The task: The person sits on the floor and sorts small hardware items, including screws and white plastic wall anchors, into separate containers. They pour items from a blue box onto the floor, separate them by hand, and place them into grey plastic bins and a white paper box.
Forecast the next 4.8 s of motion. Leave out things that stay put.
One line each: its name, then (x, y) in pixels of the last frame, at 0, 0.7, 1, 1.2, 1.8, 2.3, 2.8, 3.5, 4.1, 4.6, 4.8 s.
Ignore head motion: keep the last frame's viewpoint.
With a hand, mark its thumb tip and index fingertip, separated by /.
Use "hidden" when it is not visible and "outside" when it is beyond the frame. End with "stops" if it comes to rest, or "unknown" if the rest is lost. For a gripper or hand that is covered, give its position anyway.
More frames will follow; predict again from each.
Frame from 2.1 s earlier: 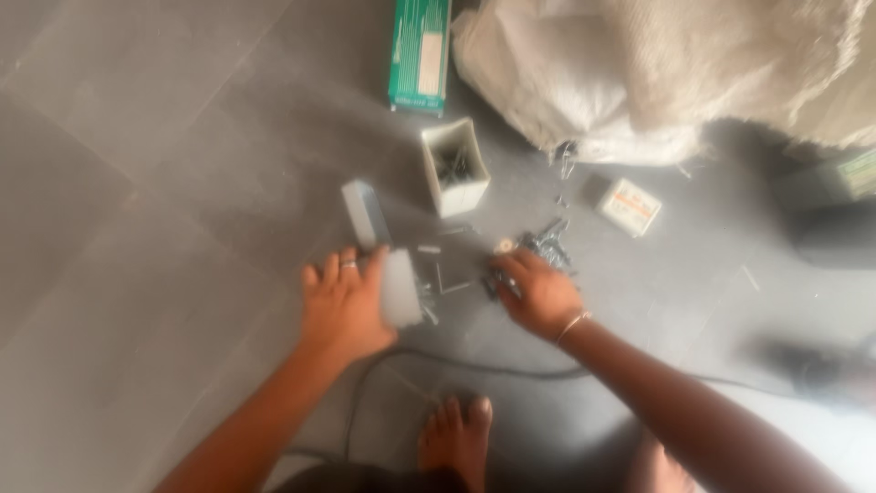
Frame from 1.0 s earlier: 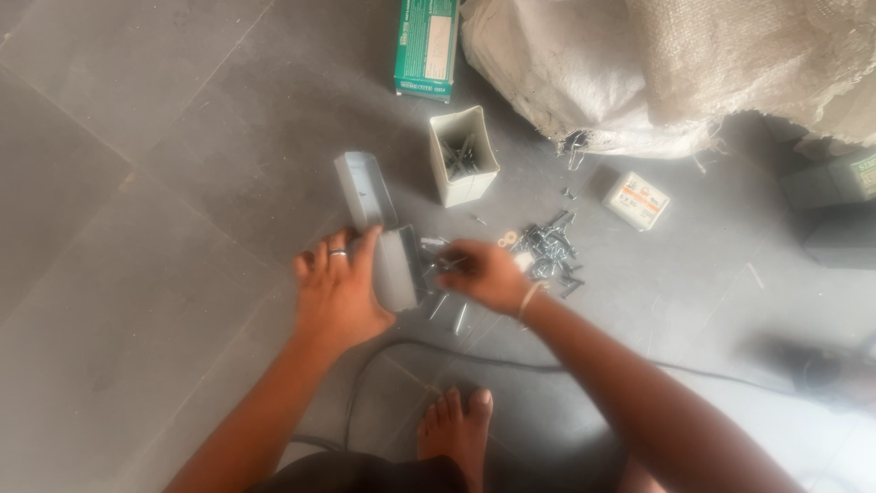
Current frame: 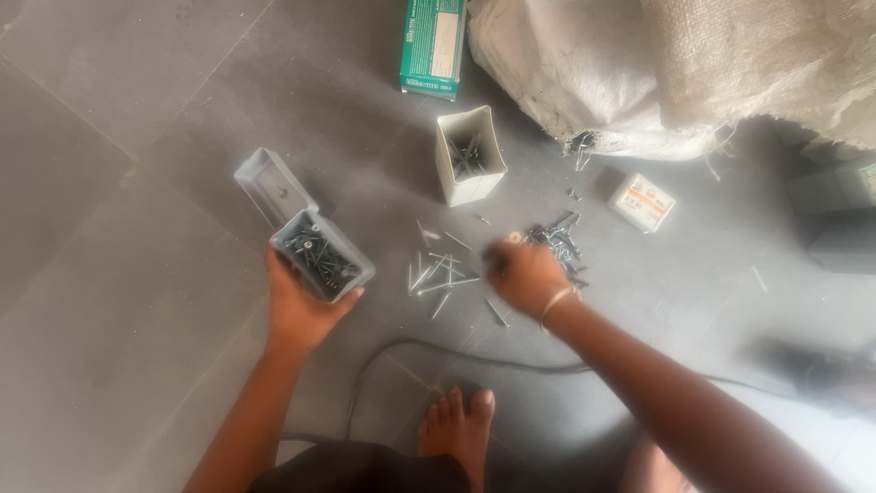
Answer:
white woven sack: (664, 68) (664, 68) (664, 68) (664, 68) (664, 68) (664, 68) (664, 68) (671, 22) (682, 51) (702, 36) (651, 38)
long metal screw: hidden (492, 227) (502, 250) (490, 253) (474, 263) (483, 289) (479, 196) hidden hidden hidden hidden
left hand: (361, 288)/(290, 225) (440, 262)/(420, 244) (451, 234)/(438, 232) (459, 259)/(456, 246) (462, 268)/(468, 259) (475, 292)/(484, 281) (449, 215)/(469, 194) (776, 101)/(665, 28) outside outside (805, 5)/(676, 60)
right hand: (495, 268)/(490, 260) (488, 248)/(485, 239) (502, 252)/(500, 244) (496, 257)/(493, 248) (490, 262)/(487, 253) (499, 277)/(497, 273) (489, 188)/(491, 208) outside (633, 117)/(609, 105) (663, 36)/(661, 28) (626, 38)/(621, 15)

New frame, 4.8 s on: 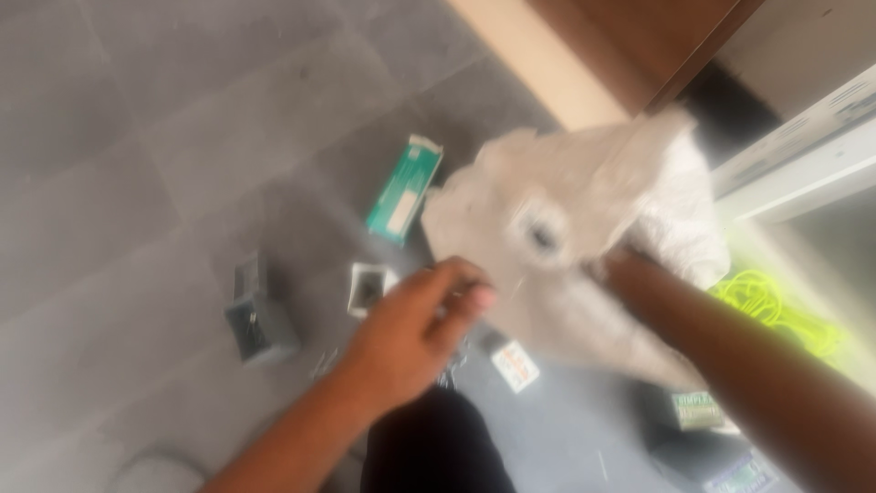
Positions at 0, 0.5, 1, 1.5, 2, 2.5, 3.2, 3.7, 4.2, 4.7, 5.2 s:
small blue cardboard box: hidden (703, 303) (328, 343) (308, 334) (343, 369) (336, 394) (304, 399) (322, 396) (338, 354) (330, 376) (333, 380)
left hand: (486, 288)/(476, 283) (365, 343)/(361, 333) (336, 360)/(357, 300) (322, 368)/(320, 309) (355, 392)/(341, 350) (344, 402)/(335, 362) (308, 411)/(288, 367) (331, 388)/(297, 375) (289, 394)/(295, 375) (315, 388)/(331, 374) (332, 397)/(321, 365)
right hand: (526, 242)/(534, 223) (605, 336)/(598, 250) (369, 392)/(364, 301) outside (387, 376)/(383, 344) (363, 398)/(360, 383) (356, 403)/(344, 404) (372, 395)/(363, 420) (397, 338)/(396, 351) (365, 400)/(365, 405) (375, 393)/(386, 382)

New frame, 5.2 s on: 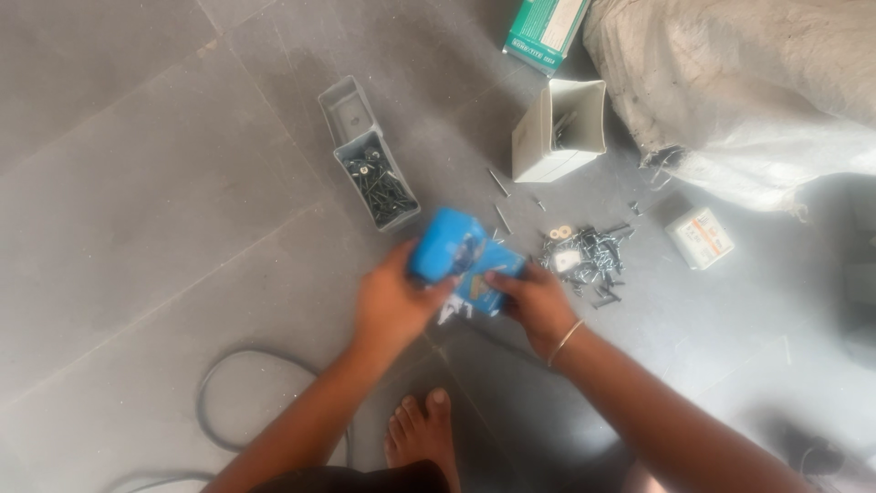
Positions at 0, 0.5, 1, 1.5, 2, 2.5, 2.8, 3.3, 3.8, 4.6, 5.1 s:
small blue cardboard box: (461, 259) (480, 239) (473, 178) (464, 114) stops
long metal screw: hidden hidden hidden hidden (511, 243) (471, 263) (469, 266) (462, 281) (461, 290) (486, 302) (573, 115)
white plastic wall anchor: hidden hidden hidden hidden hidden (448, 263) (450, 262) (449, 277) (450, 291) (477, 301) (556, 108)
left hand: (455, 279)/(429, 242) (474, 268)/(433, 209) (411, 307)/(405, 282) (420, 318)/(407, 293) (435, 252)/(435, 239) (433, 263)/(441, 261) (433, 263)/(443, 260) (441, 278)/(445, 273) (453, 295)/(456, 300) (462, 312)/(481, 299) (430, 266)/(423, 244)
right hand: (491, 276)/(493, 265) (504, 251)/(494, 249) (512, 159)/(494, 163) (472, 228)/(467, 209) (511, 249)/(510, 237) (472, 268)/(474, 258) (471, 271)/(472, 260) (473, 282)/(474, 279) (485, 293)/(469, 278) (494, 302)/(492, 313) (582, 108)/(592, 112)

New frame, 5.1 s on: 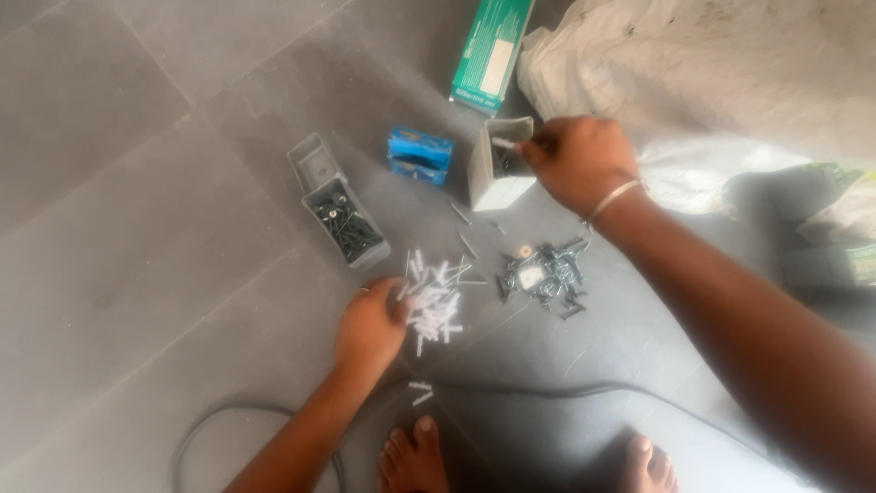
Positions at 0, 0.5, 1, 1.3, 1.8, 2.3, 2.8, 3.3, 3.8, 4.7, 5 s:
long metal screw: hidden hidden (484, 260) (453, 270) (469, 302) (464, 321) hidden hidden hidden hidden hidden
long metal screw: hidden hidden hidden hidden hidden hidden hidden hidden (455, 260) (444, 285) (441, 295)
left hand: (408, 298)/(400, 279) (428, 274)/(420, 255) (440, 277)/(442, 261) (440, 282)/(441, 274) (435, 335)/(456, 310) (456, 332)/(446, 340) (439, 278)/(424, 243) (413, 291)/(404, 270) (412, 280)/(401, 280) (408, 282)/(419, 276) (410, 283)/(422, 281)
right hand: (524, 140)/(534, 143) (471, 251)/(482, 250) (491, 264)/(489, 255) (470, 279)/(466, 269) (468, 305)/(478, 319) (476, 318)/(471, 311) (545, 177)/(532, 179) (465, 254)/(468, 255) (447, 265)/(456, 263) (448, 296)/(450, 282) (436, 301)/(431, 288)

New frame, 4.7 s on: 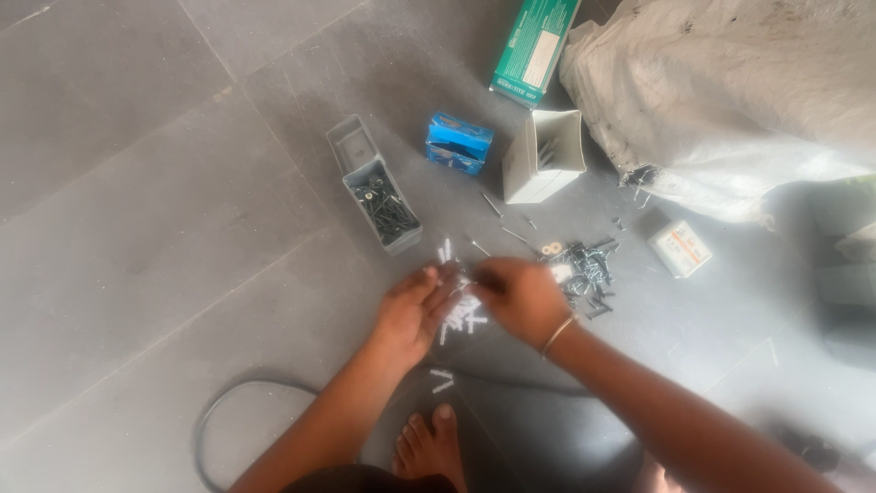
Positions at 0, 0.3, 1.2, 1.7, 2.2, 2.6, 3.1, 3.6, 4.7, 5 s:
long metal screw: (468, 277) (465, 286) (466, 282) (463, 280) (477, 288) (496, 320) (505, 284) hidden hidden hidden
left hand: (430, 271)/(442, 266) (432, 272)/(444, 271) (434, 264)/(451, 266) (447, 269)/(454, 274) (462, 299)/(470, 298) (473, 330)/(487, 316) (476, 300)/(487, 279) (438, 282)/(435, 268) (461, 289)/(454, 279) (464, 294)/(451, 286)
right hand: (472, 287)/(474, 273) (459, 291)/(455, 278) (464, 287)/(466, 276) (464, 285)/(459, 270) (486, 295)/(483, 271) (500, 311)/(501, 336) (522, 280)/(520, 301) (566, 166)/(564, 163) (512, 279)/(512, 268) (511, 278)/(509, 266)

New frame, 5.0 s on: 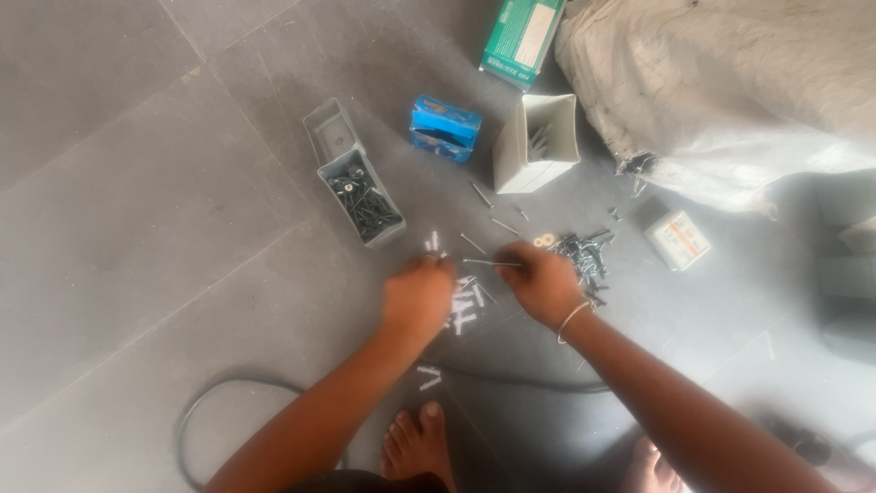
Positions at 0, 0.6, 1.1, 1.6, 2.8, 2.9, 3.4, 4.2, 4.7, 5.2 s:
long metal screw: (490, 263) (466, 270) (469, 297) (469, 295) hidden hidden hidden hidden hidden hidden
long metal screw: hidden hidden hidden hidden hidden hidden (471, 268) (457, 289) (483, 332) (490, 307)
left hand: (455, 284)/(442, 276) (444, 268)/(448, 269) (458, 305)/(462, 301) (468, 303)/(474, 310) (434, 261)/(415, 243) (439, 252)/(421, 240) (429, 269)/(437, 263) (443, 304)/(446, 295) (458, 341)/(471, 326) (472, 319)/(483, 301)
right hand: (503, 268)/(501, 257) (475, 278)/(474, 268) (481, 289)/(480, 286) (489, 299)/(493, 298) (475, 269)/(479, 260) (482, 260)/(484, 249) (471, 271)/(473, 261) (469, 295)/(473, 301) (500, 325)/(503, 341) (510, 300)/(504, 321)

